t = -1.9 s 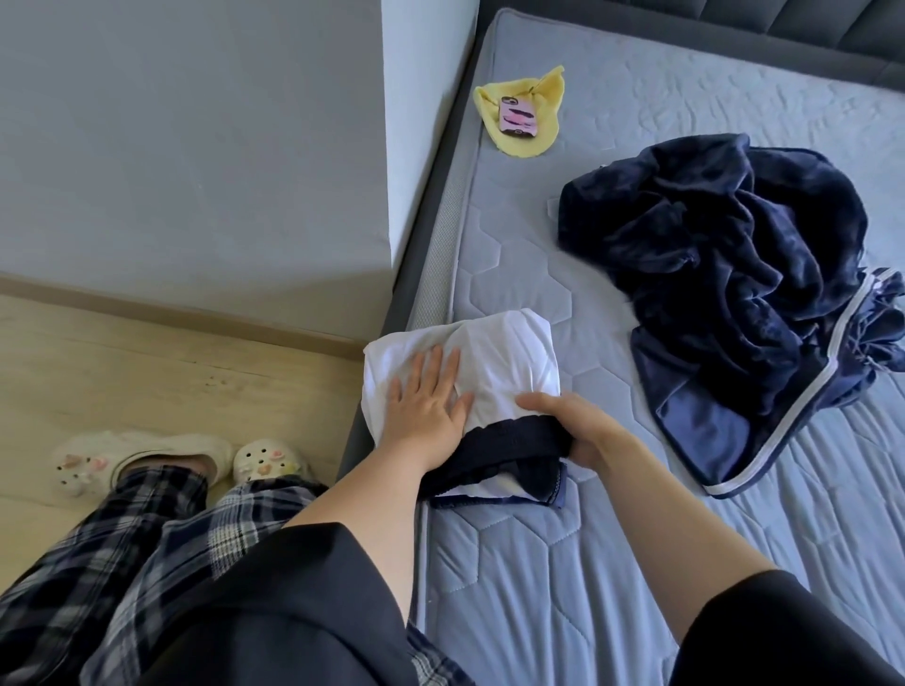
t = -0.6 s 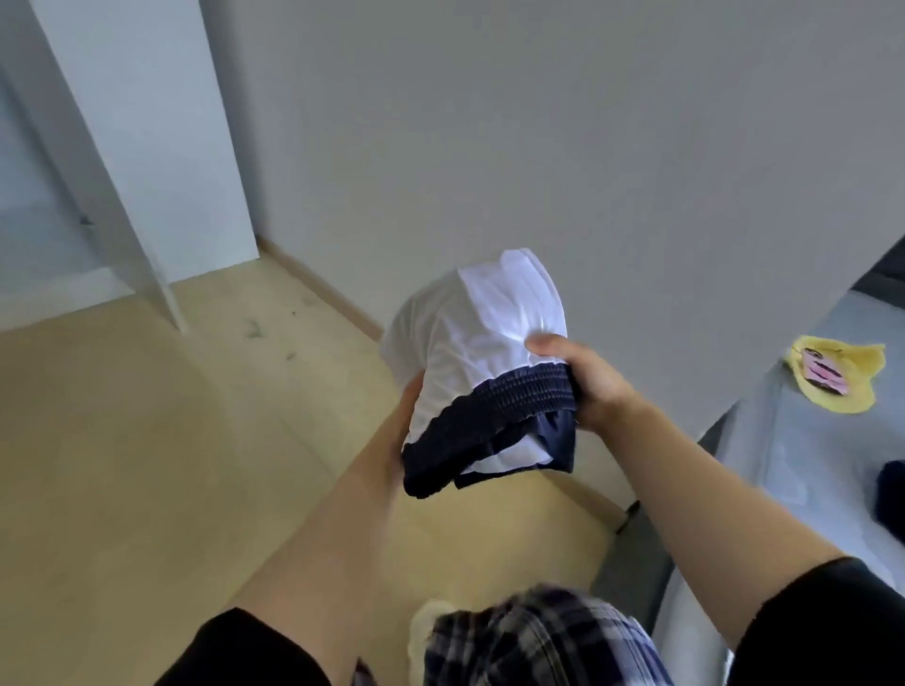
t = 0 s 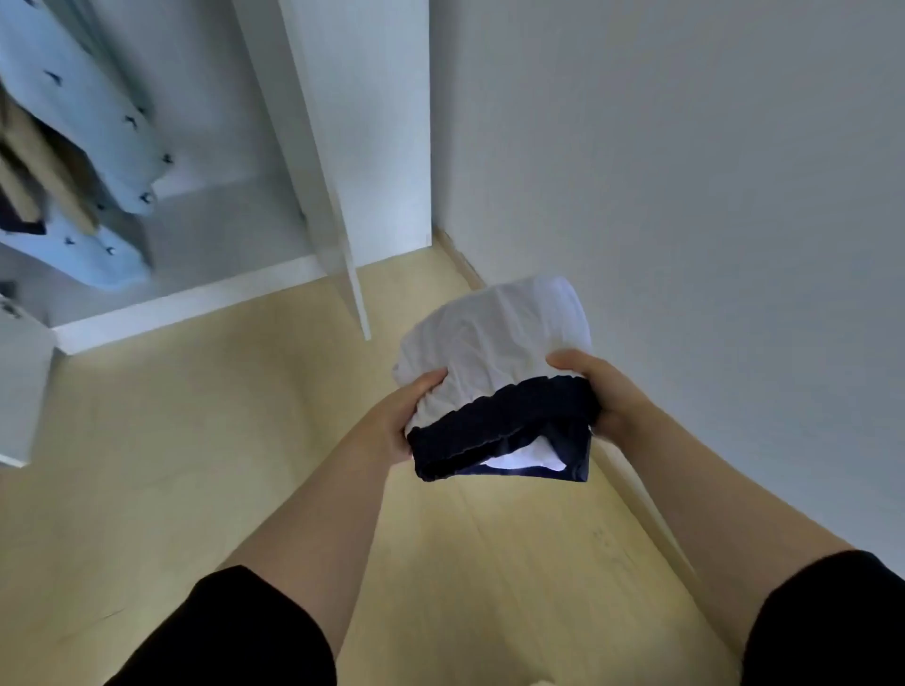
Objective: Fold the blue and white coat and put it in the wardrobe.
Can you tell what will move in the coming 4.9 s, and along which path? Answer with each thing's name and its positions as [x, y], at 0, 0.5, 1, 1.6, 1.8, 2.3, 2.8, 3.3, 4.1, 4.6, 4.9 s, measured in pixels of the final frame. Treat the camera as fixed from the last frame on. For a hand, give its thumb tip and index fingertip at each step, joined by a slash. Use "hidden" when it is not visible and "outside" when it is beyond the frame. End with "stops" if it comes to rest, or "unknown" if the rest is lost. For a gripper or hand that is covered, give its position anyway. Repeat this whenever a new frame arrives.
blue and white coat: [498, 379] hidden outside outside outside outside outside outside hidden hidden hidden
left hand: [456, 373]/[461, 386] outside outside outside outside outside outside outside outside outside outside
right hand: [541, 361]/[536, 373] outside outside outside outside outside outside outside outside outside outside

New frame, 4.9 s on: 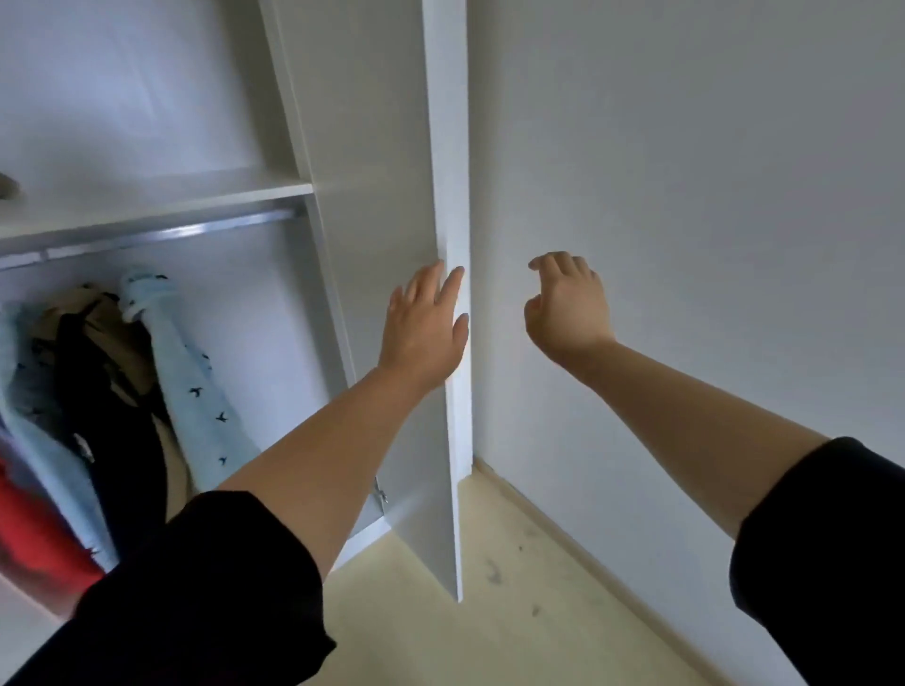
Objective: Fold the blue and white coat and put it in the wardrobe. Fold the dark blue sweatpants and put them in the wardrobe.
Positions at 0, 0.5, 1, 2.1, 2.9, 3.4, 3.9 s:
left hand: [459, 310]/[452, 264] [874, 403]/[871, 344] outside outside outside outside outside
right hand: [547, 301]/[537, 268] outside outside outside outside outside outside

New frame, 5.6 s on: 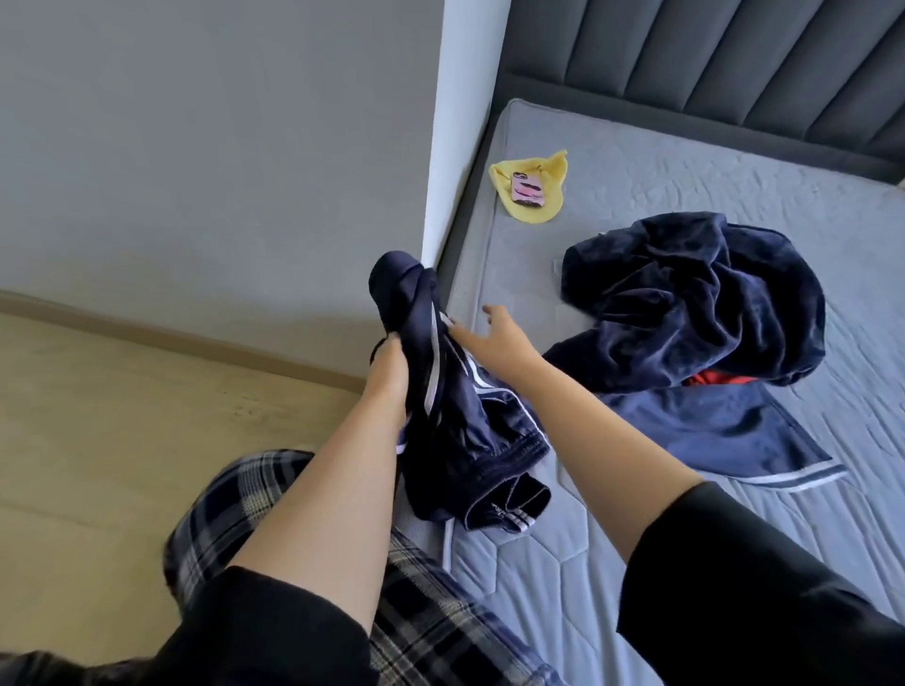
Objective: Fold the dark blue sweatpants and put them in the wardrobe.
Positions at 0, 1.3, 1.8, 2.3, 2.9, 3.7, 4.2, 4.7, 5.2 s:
dark blue sweatpants with white stripes: [460, 417] [472, 428] [476, 418] [474, 414] [134, 195] hidden hidden hidden hidden
left hand: [406, 329]/[422, 338] [494, 426]/[492, 407] [477, 403]/[471, 407] [478, 368]/[475, 385] outside unknown
right hand: [448, 328]/[481, 307] [516, 394]/[520, 394] [545, 381]/[549, 377] [505, 398]/[514, 394] outside unknown

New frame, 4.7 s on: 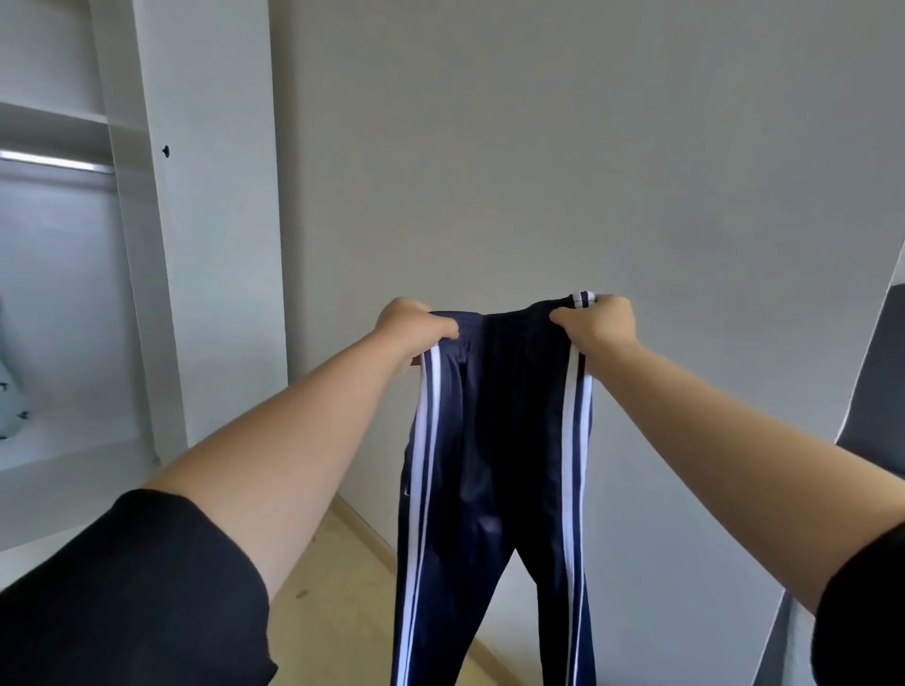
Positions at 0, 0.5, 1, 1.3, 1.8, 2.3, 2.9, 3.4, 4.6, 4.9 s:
dark blue sweatpants with white stripes: [495, 495] [479, 506] [490, 507] [506, 511] [510, 524] [508, 513] [509, 507] [521, 513] [543, 498] [629, 444]
left hand: [451, 336]/[440, 329] [497, 330]/[500, 321] [502, 343]/[512, 333] [513, 356]/[521, 343] [492, 393]/[539, 356] [499, 363]/[507, 363] [506, 351]/[511, 291] [505, 353]/[521, 300] [518, 309]/[521, 311] [623, 221]/[613, 246]
right hand: [559, 321]/[588, 315] [520, 355]/[498, 341] [510, 349]/[514, 341] [545, 349]/[535, 346] [533, 367]/[532, 353] [555, 375]/[544, 344] [555, 342]/[559, 329] [565, 340]/[561, 314] [587, 335]/[581, 347] [714, 229]/[723, 260]

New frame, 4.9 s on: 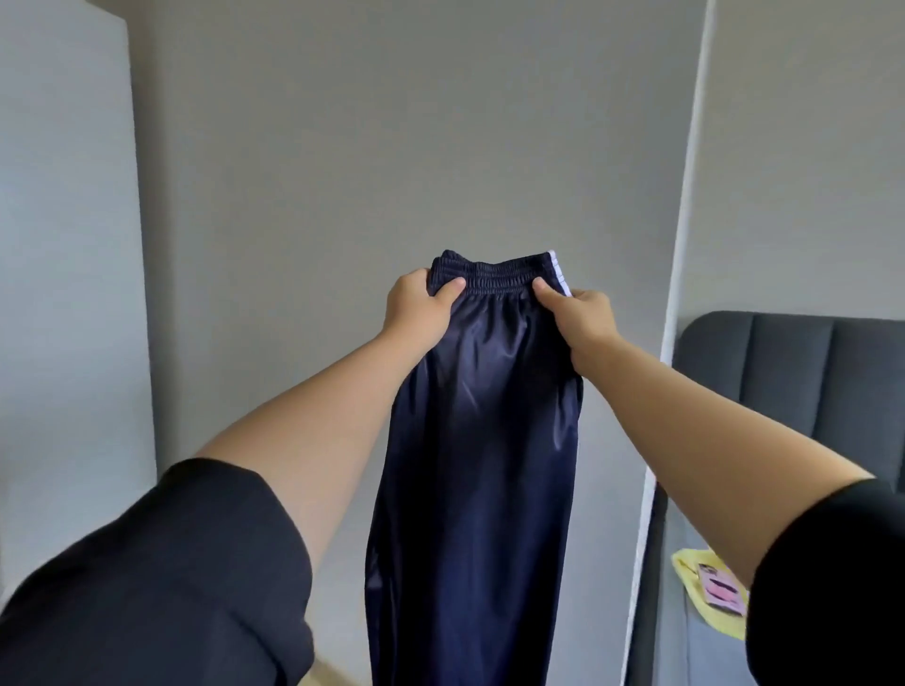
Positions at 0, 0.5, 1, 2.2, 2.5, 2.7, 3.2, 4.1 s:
dark blue sweatpants with white stripes: [478, 474] [845, 308] [848, 451] outside outside outside outside outside
left hand: [458, 276]/[451, 297] outside [815, 253]/[807, 257] outside outside outside outside outside
right hand: [528, 282]/[536, 308] outside outside outside outside outside outside outside

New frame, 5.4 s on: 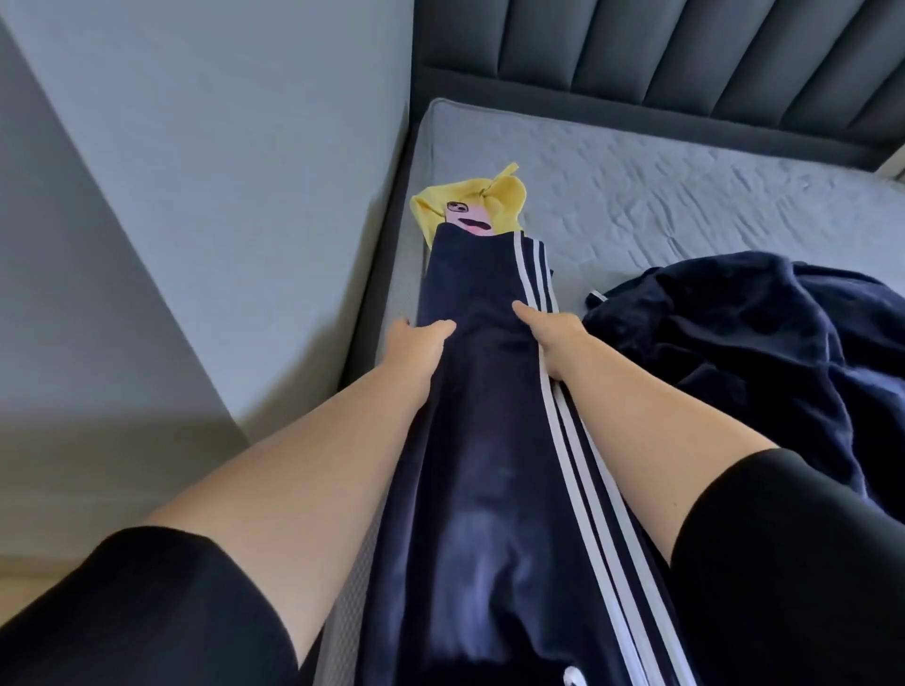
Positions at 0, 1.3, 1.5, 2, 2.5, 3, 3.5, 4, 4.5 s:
dark blue sweatpants with white stripes: [495, 488] [530, 571] [533, 608] outside outside outside outside outside outside
left hand: [452, 326]/[426, 327] [507, 487]/[498, 421] [502, 542]/[483, 476] outside/[447, 671] outside outside outside outside outside/[386, 654]
right hand: [508, 304]/[530, 322] [566, 503]/[609, 540] [617, 511]/[659, 564] outside outside outside outside [674, 608]/[679, 642] outside

